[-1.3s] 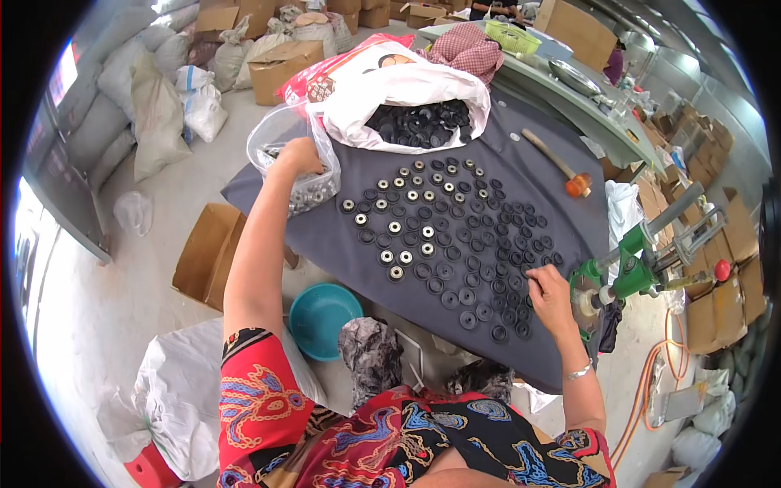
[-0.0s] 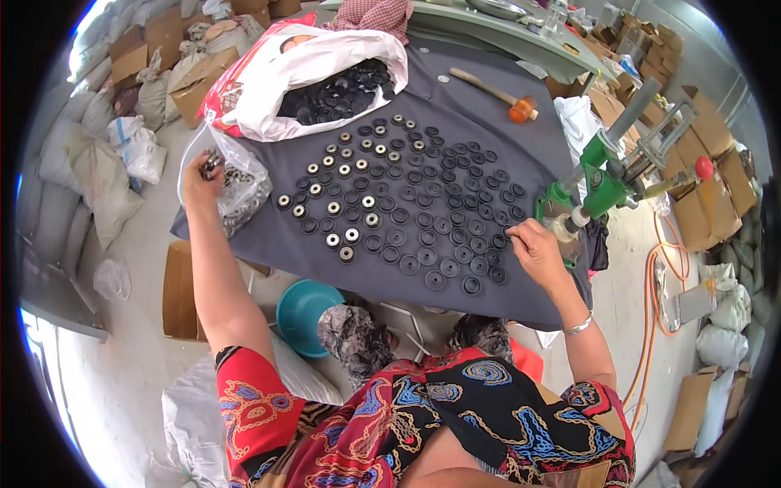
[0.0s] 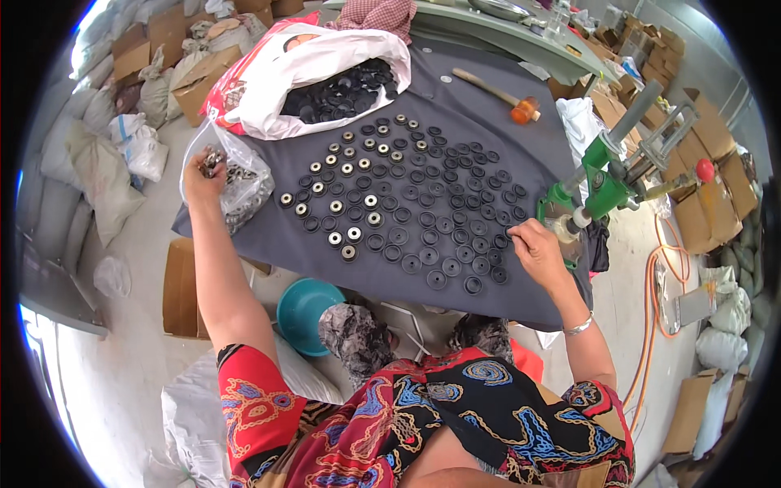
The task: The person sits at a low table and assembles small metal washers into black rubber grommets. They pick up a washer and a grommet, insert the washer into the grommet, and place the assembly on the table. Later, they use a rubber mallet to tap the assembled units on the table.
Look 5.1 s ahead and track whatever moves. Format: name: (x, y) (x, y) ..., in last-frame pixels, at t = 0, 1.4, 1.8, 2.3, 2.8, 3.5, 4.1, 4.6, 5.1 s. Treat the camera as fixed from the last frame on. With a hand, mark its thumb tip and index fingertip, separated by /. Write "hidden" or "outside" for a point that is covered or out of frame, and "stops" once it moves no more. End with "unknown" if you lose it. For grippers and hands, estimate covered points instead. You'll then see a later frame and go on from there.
handful of metal washers: (211, 163) (425, 233) (436, 257) (390, 238) (344, 240) (358, 238) (350, 241) (348, 242) (355, 238)
small metal washer: hidden hidden hidden (445, 193) (415, 191) (405, 192) (396, 193) (388, 187) (407, 191)
left hand: (203, 153)/(207, 146) (410, 210)/(422, 209) (424, 231)/(440, 229) (371, 214)/(391, 207) (320, 223)/(336, 210) (337, 220)/(353, 209) (330, 222)/(345, 213) (325, 224)/(341, 214) (332, 221)/(347, 212)
right hand: (517, 239)/(514, 233) (437, 231)/(432, 209) (450, 249)/(454, 239) (445, 203)/(444, 192) (413, 197)/(412, 189) (391, 213)/(391, 210) (397, 198)/(395, 189) (389, 191)/(386, 183) (381, 208)/(380, 196)

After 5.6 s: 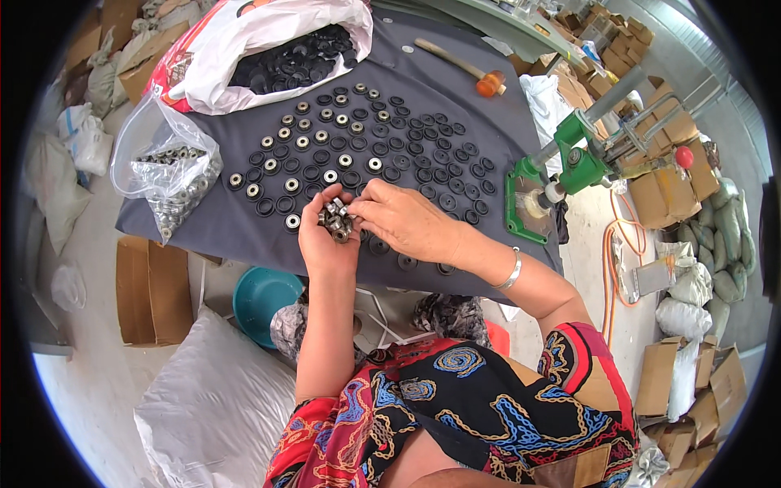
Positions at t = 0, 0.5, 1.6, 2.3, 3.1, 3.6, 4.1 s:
handful of metal washers: (337, 218) (357, 221) (366, 222) (363, 222) (386, 227) (399, 230) (370, 221)
small metal washer: hidden (369, 211) (386, 117) (383, 128) stops
small metal washer: hidden hidden hidden hidden (381, 218) (409, 200) (410, 118)
left hand: (315, 197)/(334, 187) (338, 197)/(356, 189) (346, 196)/(368, 194) (350, 194)/(367, 195) (410, 218)/(408, 214) (401, 208)/(406, 209) (354, 197)/(368, 190)
right hand: (366, 228)/(359, 215) (377, 217)/(379, 204) (394, 129)/(388, 121) (386, 134)/(381, 126) (384, 226)/(385, 216) (416, 208)/(408, 195) (411, 123)/(409, 114)

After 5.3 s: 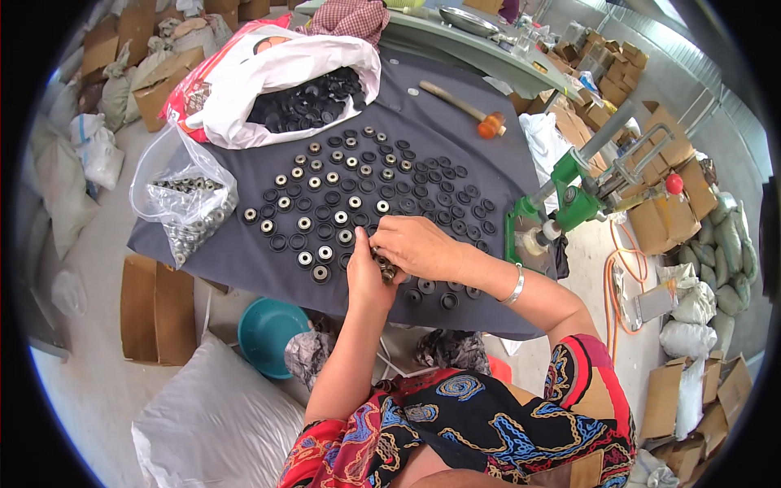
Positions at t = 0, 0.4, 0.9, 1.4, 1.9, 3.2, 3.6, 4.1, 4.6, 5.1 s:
handful of metal washers: (384, 265) (395, 261) (402, 264) (380, 259) (380, 255) (381, 257) (385, 259) (388, 262) (391, 261) (393, 268)
small metal washer: hidden (395, 235) (410, 227) (434, 159) (431, 162) hidden (435, 163) stops
left hand: (356, 229)/(385, 233) (387, 233)/(400, 241) (395, 240)/(408, 242) (371, 240)/(377, 229) (372, 235)/(375, 226) (374, 237)/(379, 228) (376, 239)/(383, 230) (383, 237)/(384, 227) (385, 238)/(388, 232) (393, 243)/(393, 238)
right hand: (380, 253)/(378, 246) (399, 242)/(391, 235) (415, 236)/(412, 223) (435, 166)/(434, 160) (434, 166)/(437, 165) (447, 174)/(440, 161) (393, 258)/(383, 238) (395, 247)/(396, 239) (405, 255)/(407, 246) (410, 253)/(404, 239)

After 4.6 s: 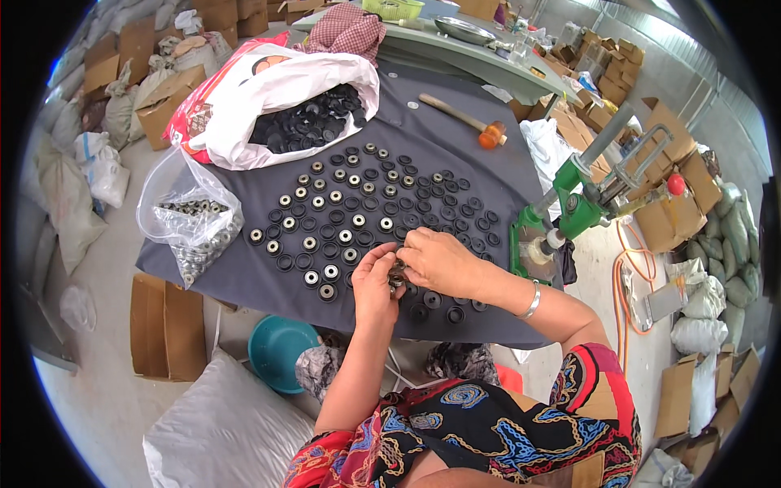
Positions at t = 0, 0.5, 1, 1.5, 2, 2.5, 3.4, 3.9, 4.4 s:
right hand: (409, 270)/(411, 261) (414, 268)/(408, 254) (453, 177)/(451, 170) (449, 173)/(448, 166) (405, 238)/(401, 226) (404, 273)/(401, 263) (454, 188)/(455, 181) (455, 186)/(456, 184) (460, 182)/(461, 176)

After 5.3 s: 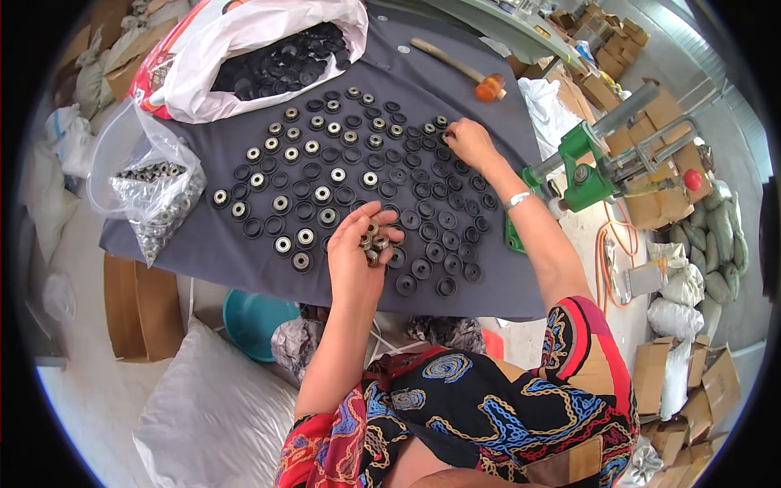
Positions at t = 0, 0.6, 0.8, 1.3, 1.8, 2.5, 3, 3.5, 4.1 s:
handful of metal washers: (373, 243) (400, 266) (386, 250) (367, 245) (362, 242) (369, 244) (367, 238) stops
small metal washer: hidden hidden (410, 201) (400, 172) stops
left hand: (364, 219)/(376, 207) (391, 217)/(413, 223) (368, 212)/(391, 212) (349, 216)/(364, 206) (331, 214)/(361, 204) (351, 213)/(377, 207) (342, 213)/(367, 205) (343, 213)/(366, 206) (335, 211)/(366, 201)
right hand: (449, 137)/(451, 134) (409, 254)/(408, 242) (414, 210)/(412, 195) (402, 177)/(402, 170) (396, 194)/(394, 185) (381, 266)/(370, 251) (425, 173)/(423, 164) stops

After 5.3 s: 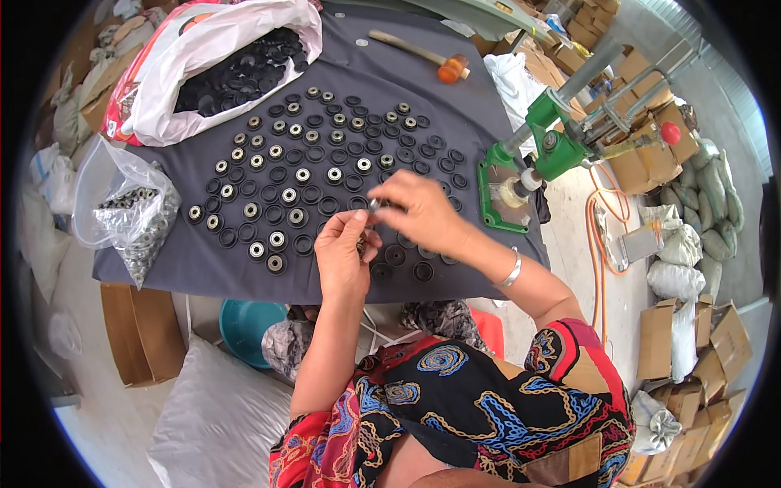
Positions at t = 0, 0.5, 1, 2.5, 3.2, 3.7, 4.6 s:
handful of metal washers: (362, 242) (350, 241) (347, 242) (315, 228) (328, 228) (287, 238) (323, 230)
small metal washer: (373, 205) (410, 149) (409, 153) (402, 156) stops
left hand: (356, 211)/(360, 214) (345, 208)/(349, 212) (343, 210)/(348, 210) (288, 213)/(313, 199) (297, 209)/(326, 191) (255, 223)/(280, 199) (288, 207)/(322, 188)
right hand: (382, 213)/(375, 195) (410, 158)/(408, 145) (411, 162)/(409, 150) (388, 213)/(381, 199) (339, 232)/(329, 218) (365, 259)/(356, 246) (336, 240)/(322, 223)

